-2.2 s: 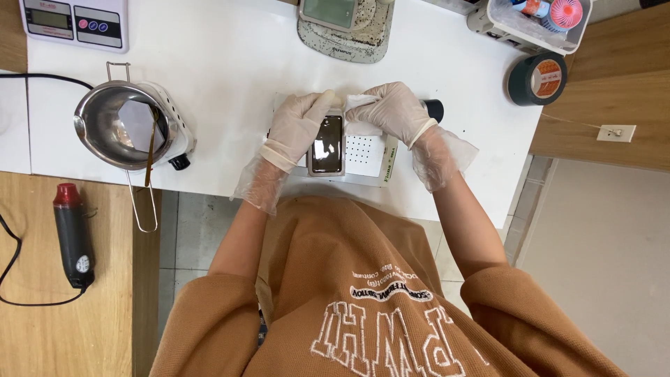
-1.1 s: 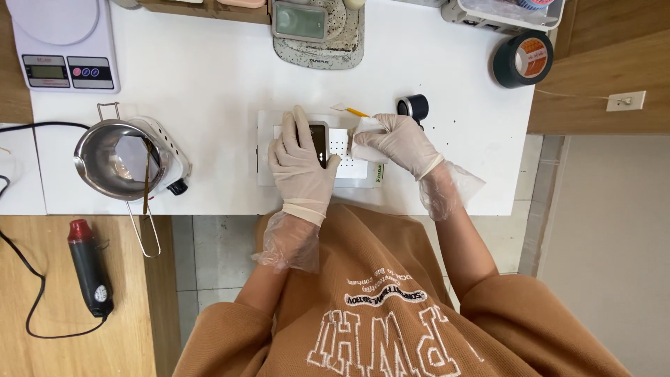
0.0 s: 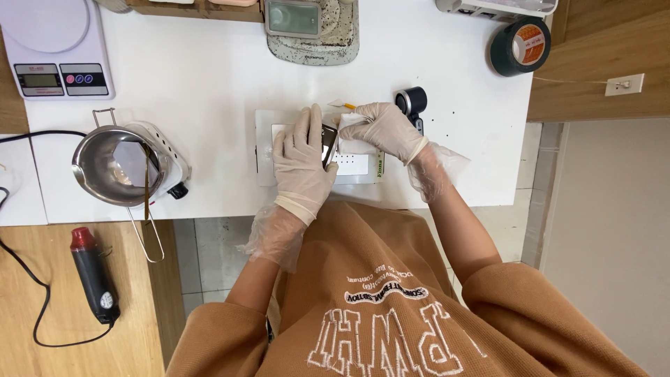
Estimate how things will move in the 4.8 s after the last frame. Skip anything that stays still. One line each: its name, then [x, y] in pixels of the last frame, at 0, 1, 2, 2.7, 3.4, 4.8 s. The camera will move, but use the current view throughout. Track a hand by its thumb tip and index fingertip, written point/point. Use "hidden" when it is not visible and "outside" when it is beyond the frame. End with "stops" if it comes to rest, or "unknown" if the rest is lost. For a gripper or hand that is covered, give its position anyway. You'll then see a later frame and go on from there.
white folded tissue: [354, 134] [354, 132] [356, 129] [368, 143] [386, 164] [349, 165]
left hand: [336, 167]/[312, 107] [333, 171]/[317, 109] [326, 175]/[326, 110] [377, 169]/[341, 117] [357, 162]/[345, 120] [333, 168]/[307, 109]
right hand: [344, 136]/[341, 125] [343, 138]/[342, 126] [349, 133]/[346, 121] [377, 140]/[369, 125] [376, 153]/[370, 145] [334, 153]/[343, 144]

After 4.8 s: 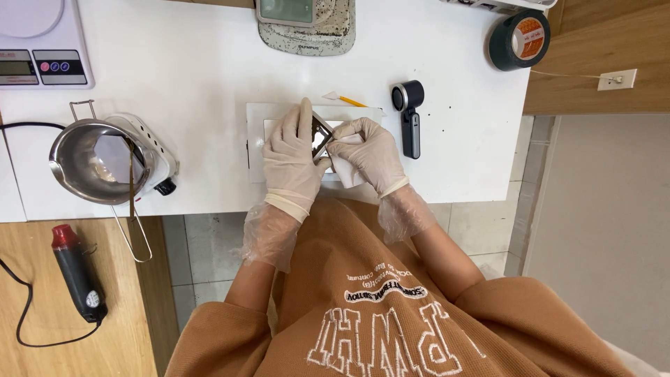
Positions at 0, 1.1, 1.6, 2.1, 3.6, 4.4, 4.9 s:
rectangular mold with dark filling: [312, 138] [312, 140] [313, 140] [314, 141] [313, 146] [312, 143] [299, 148]
white folded tissue: [347, 160] [347, 161] [349, 161] [351, 159] [350, 154] [367, 126] [372, 195]
left hand: [329, 162]/[303, 101] [326, 161]/[304, 101] [325, 162]/[305, 103] [325, 163]/[304, 103] [323, 169]/[307, 107] [322, 165]/[304, 102] [254, 141]/[249, 122]
right hand: [330, 147]/[340, 138] [331, 146]/[343, 137] [334, 143]/[345, 135] [337, 143]/[348, 134] [334, 136]/[348, 129] [354, 109]/[360, 95] [353, 183]/[340, 157]

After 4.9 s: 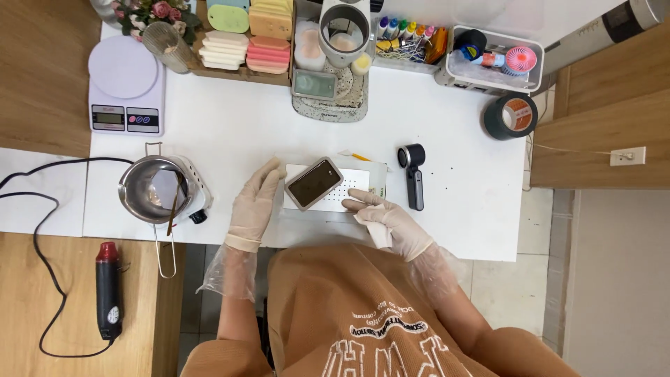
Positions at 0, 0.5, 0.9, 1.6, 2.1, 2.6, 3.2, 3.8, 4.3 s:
rectangular mold with dark filling: [314, 183] [314, 185] [308, 183] [300, 185] stops
white folded tissue: [376, 228] [366, 211] [357, 198] [346, 188] [310, 181] [207, 180] [178, 104] [203, 112] [191, 115]
left hand: [277, 175]/[276, 161] [284, 191]/[283, 176] [283, 206]/[276, 191] [288, 224]/[273, 197] [298, 187]/[301, 194] [190, 185]/[195, 191] [130, 69]/[80, 9] [170, 63]/[141, 23] [178, 70]/[142, 36]
right hand: [359, 215]/[349, 195] [350, 196]/[339, 182] [340, 183]/[329, 171] [349, 184]/[350, 139] [319, 177]/[320, 153] [218, 172]/[225, 167] [183, 105]/[191, 108] [210, 116]/[212, 122] [203, 116]/[206, 121]

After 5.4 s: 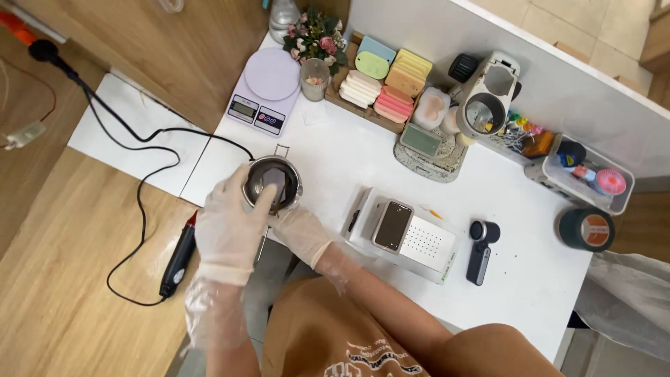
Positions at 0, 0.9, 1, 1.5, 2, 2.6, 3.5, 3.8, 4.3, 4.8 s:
gold stirring spoon: hidden [268, 204] [263, 201] [268, 194] [266, 189] [284, 193] [266, 203] [266, 202] [269, 188] [271, 199]
steel melting pot with wire handle: [271, 184] [271, 184] [271, 184] [271, 184] [271, 184] [262, 198] [257, 198] stops
left hand: [273, 192]/[242, 167] [237, 267]/[214, 258] [229, 261]/[208, 251] [226, 253]/[209, 244] [240, 248]/[225, 241] [245, 234]/[271, 250] [245, 233]/[270, 248] [247, 233]/[271, 248] [223, 243]/[247, 249] [214, 251]/[237, 254]
right hand: [283, 223]/[272, 213] [273, 211]/[265, 207] [272, 208]/[268, 207] [277, 192]/[274, 191] [272, 192]/[271, 189] [302, 179]/[294, 187] [279, 192]/[275, 197] [286, 191]/[279, 195] [284, 189]/[282, 188] [288, 190]/[283, 193]

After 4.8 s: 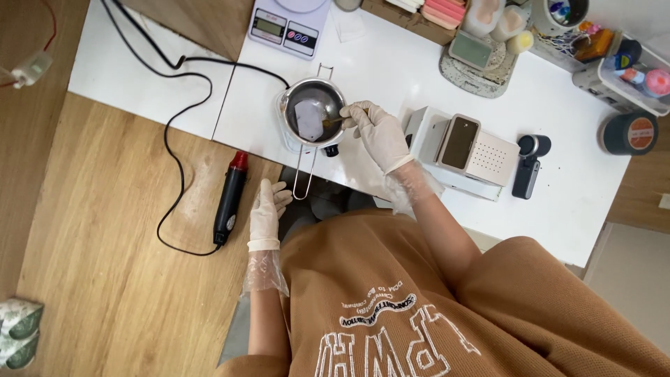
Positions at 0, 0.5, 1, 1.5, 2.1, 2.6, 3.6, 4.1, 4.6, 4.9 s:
gold stirring spoon: [336, 120] [352, 114] [341, 130] stops
left hand: [263, 181]/[283, 183] [267, 171]/[284, 176] [256, 170]/[255, 174] [303, 145]/[287, 134] [262, 144]/[252, 125] [252, 145]/[243, 130] [286, 128]/[262, 95] outside unknown
right hand: [354, 109]/[344, 114] [363, 120]/[365, 99] [499, 137]/[492, 113] [582, 148]/[579, 131] [624, 206]/[563, 139] [602, 254]/[562, 180] outside/[621, 165] [657, 233]/[618, 195] [590, 247]/[555, 222] [511, 249]/[478, 232]

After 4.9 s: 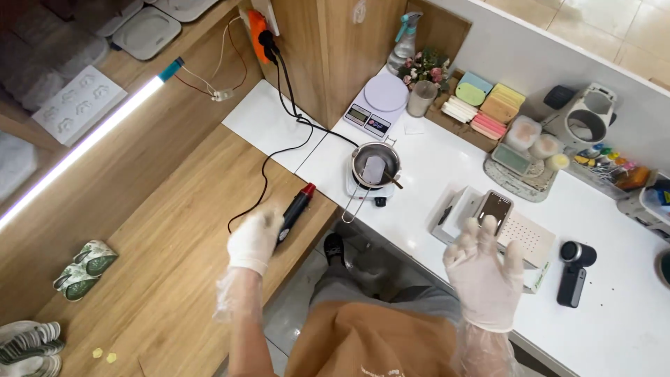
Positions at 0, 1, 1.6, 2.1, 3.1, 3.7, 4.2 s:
black heat gun with red nozzle: [292, 215] [300, 216] [312, 212] [309, 184] [295, 144] [302, 152] [327, 249]
left hand: [281, 219]/[267, 213] [298, 219]/[312, 219] [311, 214]/[327, 206] [286, 178]/[315, 165] [331, 178]/[296, 165] [309, 190]/[277, 178] [282, 221]/[319, 229]
right hand: [518, 252]/[491, 233] [320, 251]/[302, 220] [315, 250]/[338, 207] [324, 201]/[329, 186] [307, 160]/[310, 153] [292, 154]/[301, 143] [329, 279]/[342, 250]

